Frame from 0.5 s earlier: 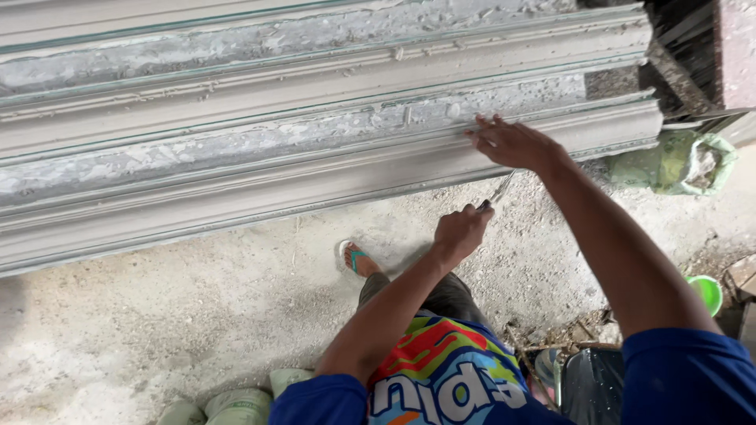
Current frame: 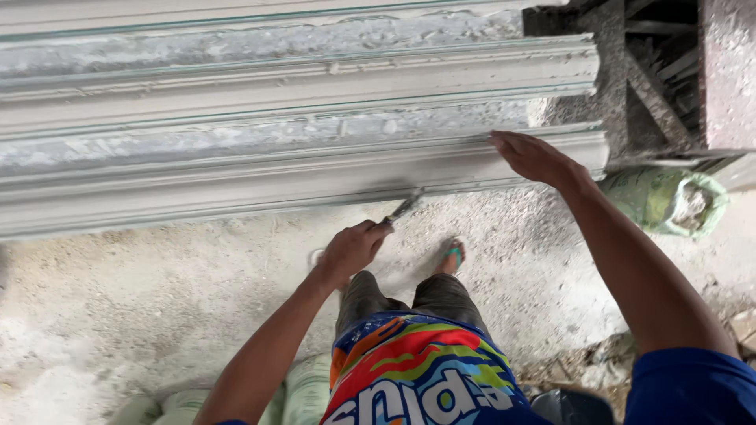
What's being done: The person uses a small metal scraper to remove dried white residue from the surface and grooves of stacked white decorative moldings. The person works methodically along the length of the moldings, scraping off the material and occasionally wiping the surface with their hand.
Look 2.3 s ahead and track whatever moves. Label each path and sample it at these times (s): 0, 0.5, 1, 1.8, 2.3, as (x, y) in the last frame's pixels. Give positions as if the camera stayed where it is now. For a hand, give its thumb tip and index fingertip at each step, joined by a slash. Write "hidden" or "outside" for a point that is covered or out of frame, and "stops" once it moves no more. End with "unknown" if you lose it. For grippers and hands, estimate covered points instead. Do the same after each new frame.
small metal scraper: (403, 209) (555, 196) (608, 203) (439, 244) (346, 215)
left hand: (383, 236)/(392, 227) (534, 226)/(540, 216) (590, 229)/(597, 224) (464, 268)/(437, 254) (388, 229)/(359, 222)
right hand: (497, 139)/(488, 136) (587, 143)/(578, 139) (591, 141)/(580, 142) (553, 164)/(539, 146) (393, 197)/(367, 179)

